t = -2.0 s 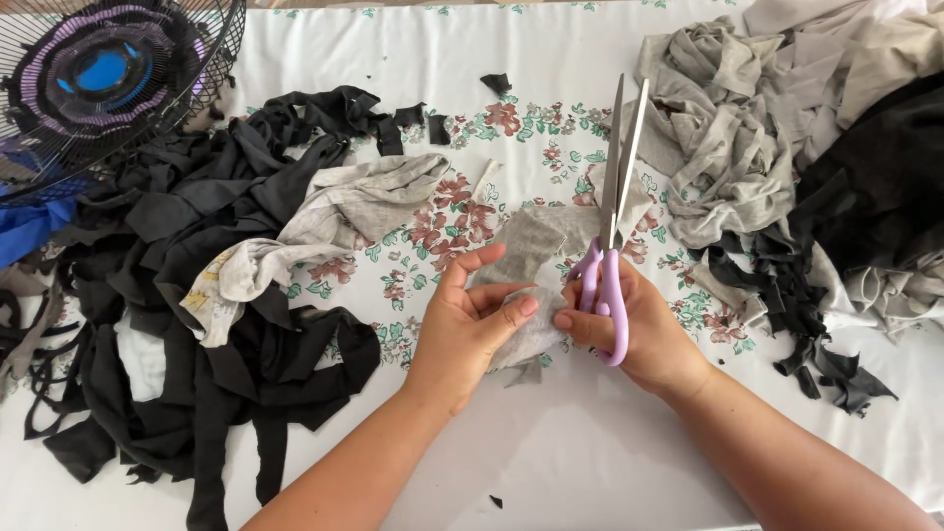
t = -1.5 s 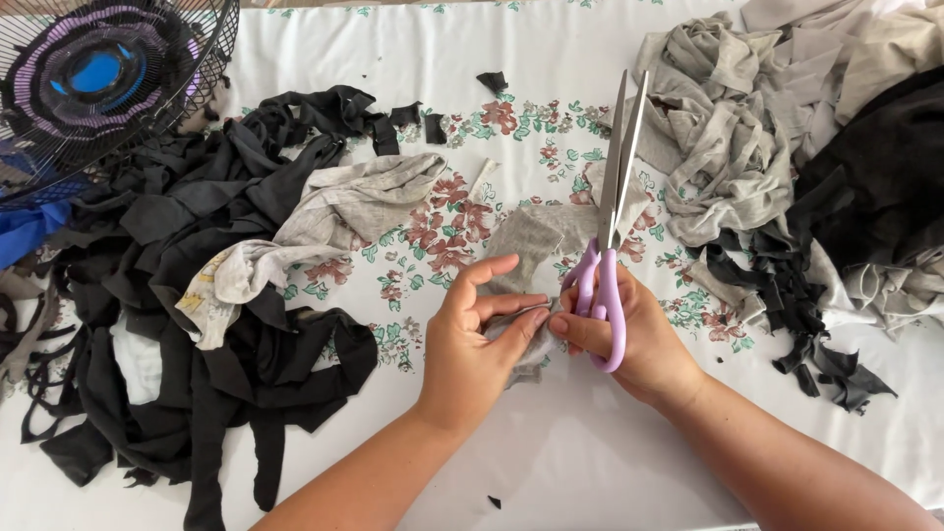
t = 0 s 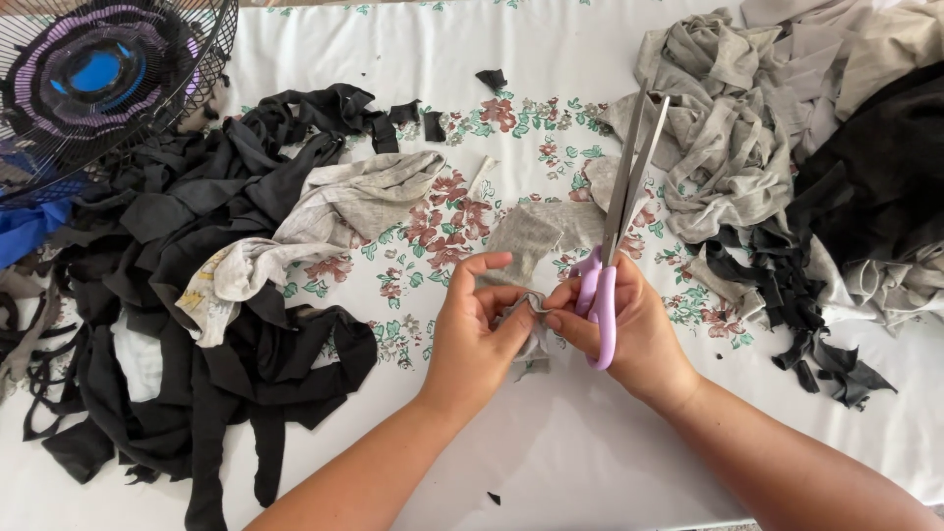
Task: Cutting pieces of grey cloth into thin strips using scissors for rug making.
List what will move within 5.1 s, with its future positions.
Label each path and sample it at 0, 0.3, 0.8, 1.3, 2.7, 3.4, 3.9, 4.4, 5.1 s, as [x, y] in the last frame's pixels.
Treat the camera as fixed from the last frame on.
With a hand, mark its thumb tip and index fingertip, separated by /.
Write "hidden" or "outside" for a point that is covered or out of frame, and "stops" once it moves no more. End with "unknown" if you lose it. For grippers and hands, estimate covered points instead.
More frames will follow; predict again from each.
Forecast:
purple-handled scissors: [608, 257] [604, 257] [538, 286] [537, 289] [609, 189] [605, 243] [604, 254] [618, 252] [617, 251]
grey cloth strip: [525, 265] [524, 266] [522, 251] [522, 251] [533, 244] [520, 309] [536, 315] [536, 327] [531, 323]
left hand: [534, 307]/[510, 261] [526, 302]/[494, 259] [465, 266]/[436, 257] [478, 270]/[446, 264] [530, 310]/[540, 302] [509, 284]/[518, 284] [528, 324]/[541, 313] [535, 321]/[526, 318] [527, 330]/[539, 312]
right hand: [556, 321]/[574, 282] [557, 322]/[577, 282] [545, 359]/[572, 292] [540, 359]/[573, 307] [609, 230]/[649, 211] [565, 298]/[587, 272] [571, 331]/[580, 275] [562, 322]/[577, 280] [579, 316]/[588, 276]

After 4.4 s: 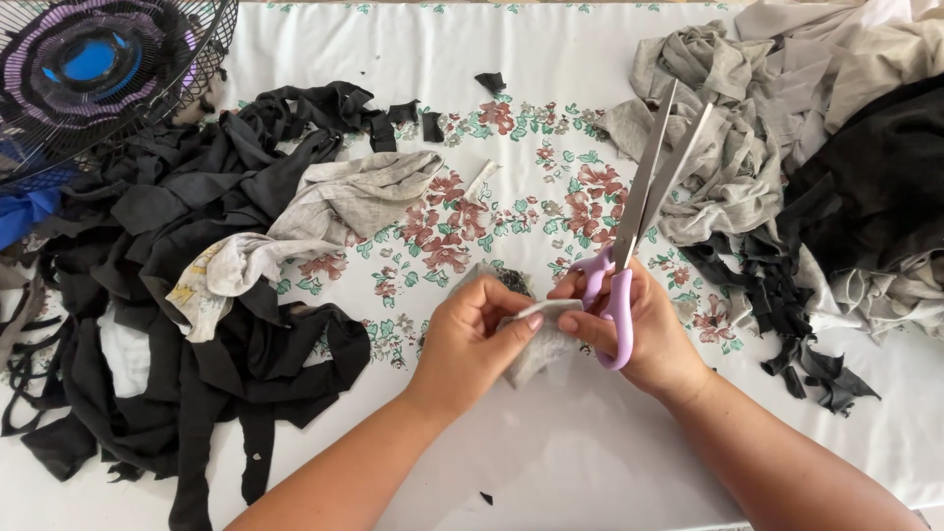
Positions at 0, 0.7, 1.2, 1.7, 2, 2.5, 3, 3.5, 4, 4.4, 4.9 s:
purple-handled scissors: [619, 255] [618, 254] [614, 249] [605, 248] [611, 251] [615, 254] [574, 281] [555, 269] [609, 254] [611, 267] [555, 273]
grey cloth strip: [537, 327] [531, 324] [527, 330] [530, 324] [529, 315] [526, 322] [517, 328] [492, 316] [515, 323] [521, 324] [509, 321]
left hand: [536, 322]/[527, 318] [527, 330]/[539, 313] [537, 317]/[537, 301] [536, 318]/[535, 300] [546, 320]/[536, 299] [533, 308]/[539, 303] [523, 302]/[530, 286] [479, 268]/[478, 248] [527, 300]/[542, 292] [540, 311]/[547, 308] [493, 274]/[500, 271]
right hand: [563, 324]/[578, 282] [579, 318]/[588, 279] [565, 314]/[583, 275] [556, 314]/[570, 284] [564, 318]/[574, 286] [564, 311]/[586, 275] [546, 324]/[573, 290] [557, 323]/[579, 287] [567, 312]/[594, 269] [564, 309]/[581, 274] [559, 334]/[577, 290]

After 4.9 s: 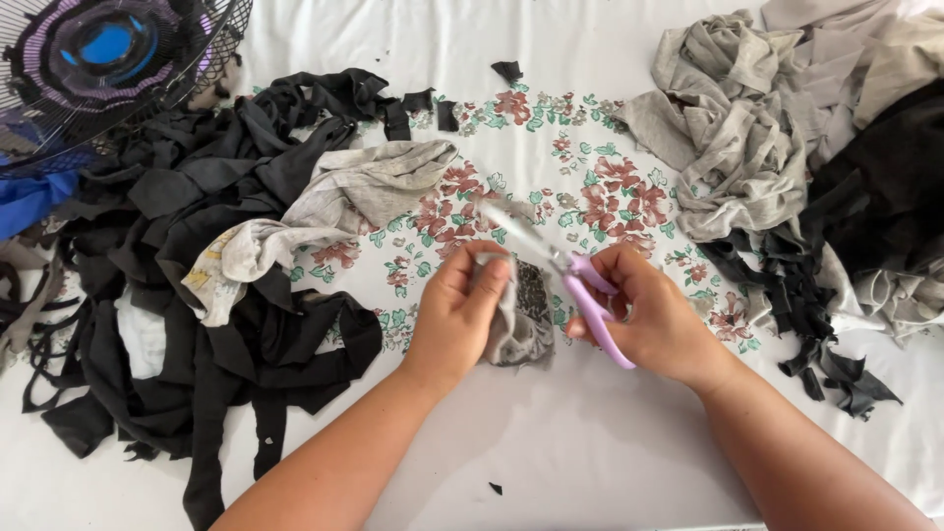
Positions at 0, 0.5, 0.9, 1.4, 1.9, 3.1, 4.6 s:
purple-handled scissors: [563, 265] [547, 276] [549, 276] [548, 285] [572, 272] [654, 187] [654, 187]
grey cloth strip: [516, 313] [513, 316] [513, 315] [513, 315] [516, 313] [557, 308] [542, 304]
left hand: [501, 266]/[508, 262] [489, 257]/[499, 256] [492, 261]/[501, 255] [495, 260]/[504, 261] [502, 262]/[511, 257] [538, 296]/[528, 263] [548, 307]/[538, 303]
right hand: [566, 327]/[586, 283] [560, 342]/[580, 289] [559, 344]/[585, 277] [557, 351]/[584, 315] [566, 316]/[599, 291] [576, 284]/[565, 276] [566, 301]/[564, 301]

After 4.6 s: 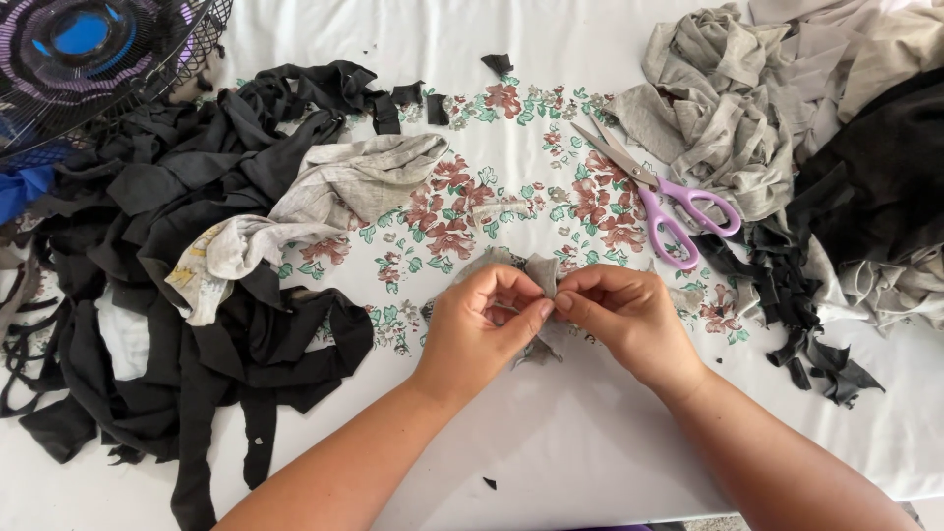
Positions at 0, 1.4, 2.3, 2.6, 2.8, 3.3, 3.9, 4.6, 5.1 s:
left hand: [546, 306]/[537, 302] [534, 297]/[535, 303] [538, 306]/[529, 302] [541, 298]/[540, 296] [543, 302]/[543, 298] [530, 295]/[525, 294] [541, 302]/[538, 306] [513, 278]/[519, 276] [500, 261]/[500, 259]
right hand: [564, 300]/[562, 299] [563, 296]/[555, 296] [560, 303]/[561, 298] [563, 297]/[564, 293] [559, 302]/[559, 294] [565, 296]/[565, 294] [560, 293]/[555, 294] [601, 263]/[589, 263] [573, 305]/[577, 246]

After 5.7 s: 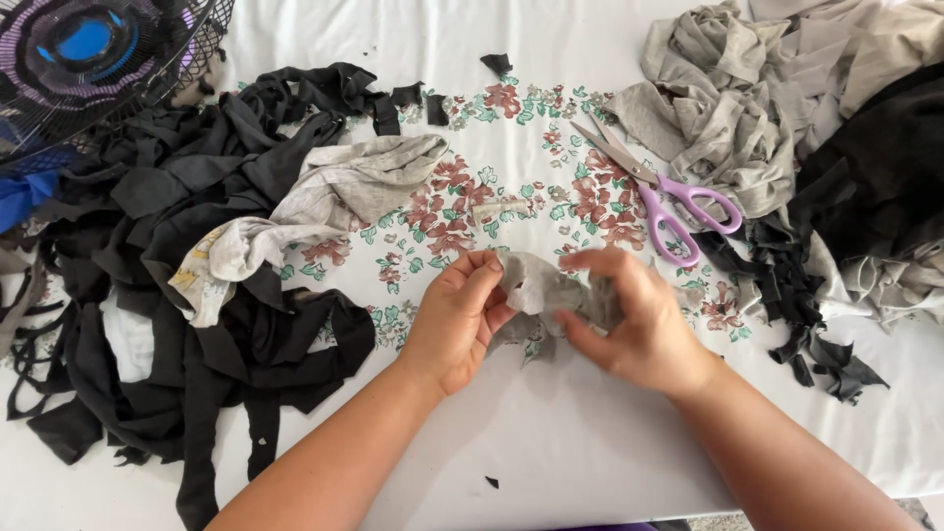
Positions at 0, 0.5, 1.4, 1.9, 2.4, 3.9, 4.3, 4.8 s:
grey cloth strip: [546, 295] [557, 301] [562, 301] [580, 305] [563, 303] [555, 306] [540, 302] [561, 303]
left hand: [493, 262]/[499, 264] [521, 290]/[520, 263] [539, 294]/[549, 294] [567, 367]/[570, 358] [552, 322]/[561, 313] [546, 312]/[551, 299] [538, 309]/[541, 300] [545, 313]/[540, 310]
right hand: [562, 313]/[579, 255] [582, 282]/[577, 289] [591, 288]/[586, 299] [619, 251]/[604, 254] [591, 290]/[576, 273] [570, 309]/[573, 304] [552, 337]/[554, 329] [641, 240]/[634, 245]

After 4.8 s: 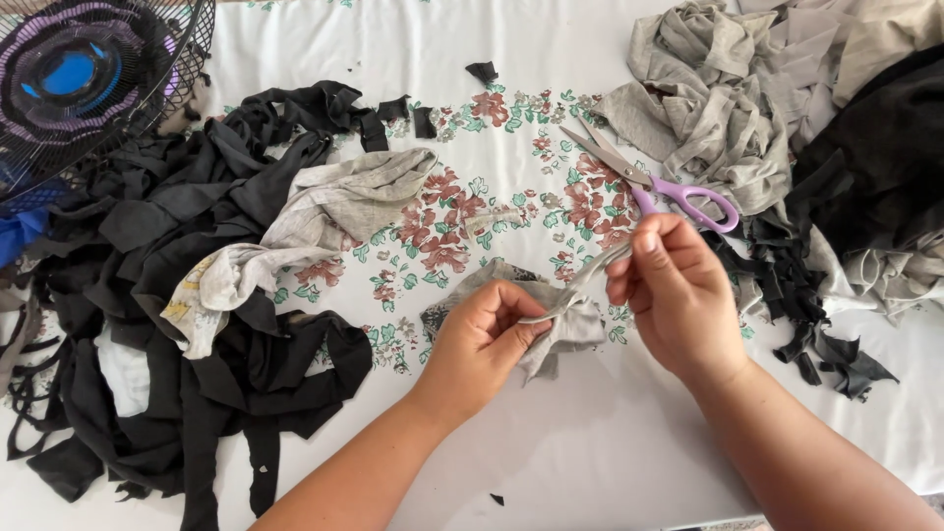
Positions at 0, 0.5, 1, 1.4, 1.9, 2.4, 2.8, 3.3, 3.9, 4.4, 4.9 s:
grey cloth strip: [558, 316] [525, 298] [506, 306] [488, 262] [552, 318] [567, 337] [546, 298] [548, 312] [560, 320] stops
left hand: [542, 326]/[536, 323] [520, 308]/[499, 302] [405, 246]/[383, 248] [336, 219]/[309, 209] [511, 314]/[538, 273] [548, 344]/[554, 329] [497, 286]/[492, 262] [530, 318]/[507, 280] [533, 315]/[537, 322] [511, 291]/[517, 285] [536, 318]/[543, 313]
right hand: [634, 247]/[627, 252] [555, 326]/[555, 282] [612, 341]/[578, 325] [688, 228]/[667, 242] [603, 309]/[569, 287] [584, 366]/[551, 339] [641, 312]/[613, 248] [601, 293]/[577, 270] [563, 316]/[578, 315] [606, 286]/[573, 271] [559, 329]/[559, 284]

